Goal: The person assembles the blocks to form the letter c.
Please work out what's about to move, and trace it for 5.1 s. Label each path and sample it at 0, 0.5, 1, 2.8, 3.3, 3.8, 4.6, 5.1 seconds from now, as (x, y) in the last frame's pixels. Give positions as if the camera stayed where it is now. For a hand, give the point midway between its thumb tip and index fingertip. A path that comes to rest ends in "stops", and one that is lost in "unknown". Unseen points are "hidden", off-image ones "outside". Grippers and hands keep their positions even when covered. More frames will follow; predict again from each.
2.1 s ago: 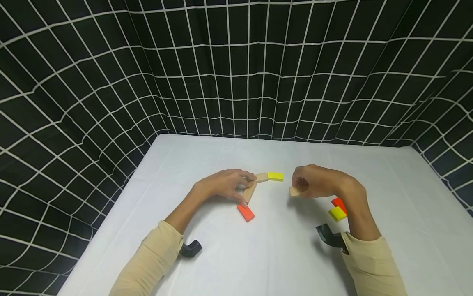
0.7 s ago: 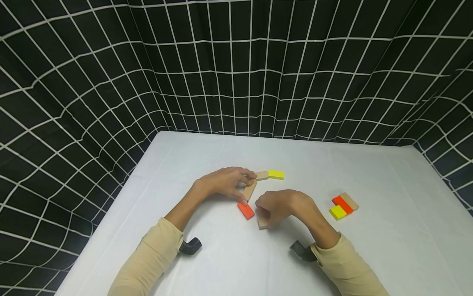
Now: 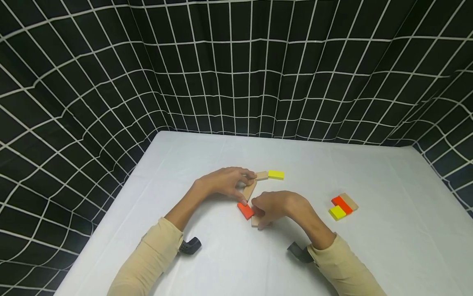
plain wooden block: (349, 201) (349, 201) (349, 201) hidden (330, 191) (326, 187) (322, 183) (314, 175)
right hand: (267, 224) (267, 223) (266, 223) (335, 194) (330, 183) (331, 189) (326, 186) (315, 177)

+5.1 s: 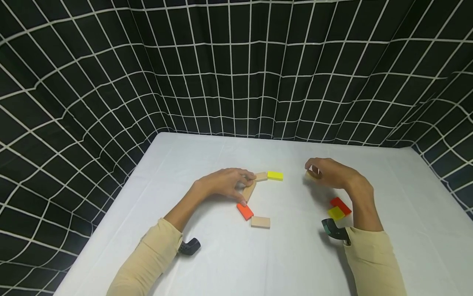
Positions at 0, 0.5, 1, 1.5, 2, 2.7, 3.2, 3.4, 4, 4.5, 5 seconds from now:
plain wooden block: (313, 176) (298, 175) (292, 179) stops
red-orange block: (341, 206) (341, 206) (341, 206) (341, 206) (341, 206) (341, 206) (341, 206) (341, 206) (343, 207) (335, 197) (332, 195)
right hand: (314, 178) (301, 175) (301, 182) (300, 182) (299, 182) (296, 181) (320, 183) (330, 193) (342, 202) (338, 198) (340, 198)

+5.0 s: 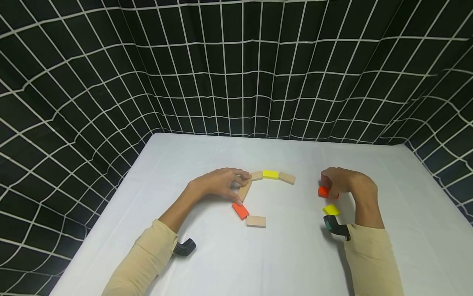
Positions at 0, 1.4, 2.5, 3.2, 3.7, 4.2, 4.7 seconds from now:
red-orange block: (327, 193) (293, 201) (275, 225) stops
yellow block: (331, 210) (331, 210) (331, 210) (331, 210) (331, 210) (332, 212) (330, 197)
right hand: (334, 196) (302, 202) (282, 223) (288, 216) (317, 199) (333, 204) (333, 192)

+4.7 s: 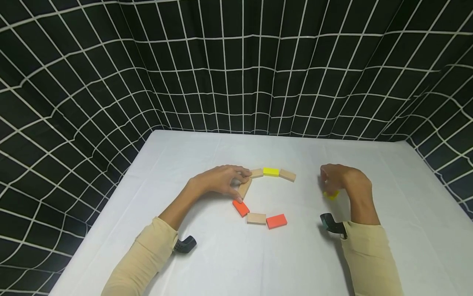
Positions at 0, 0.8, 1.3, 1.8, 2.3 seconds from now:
yellow block: (331, 195) (325, 191) (311, 193) (297, 205) (291, 213)
right hand: (334, 190) (332, 191) (319, 194) (305, 208) (298, 215)

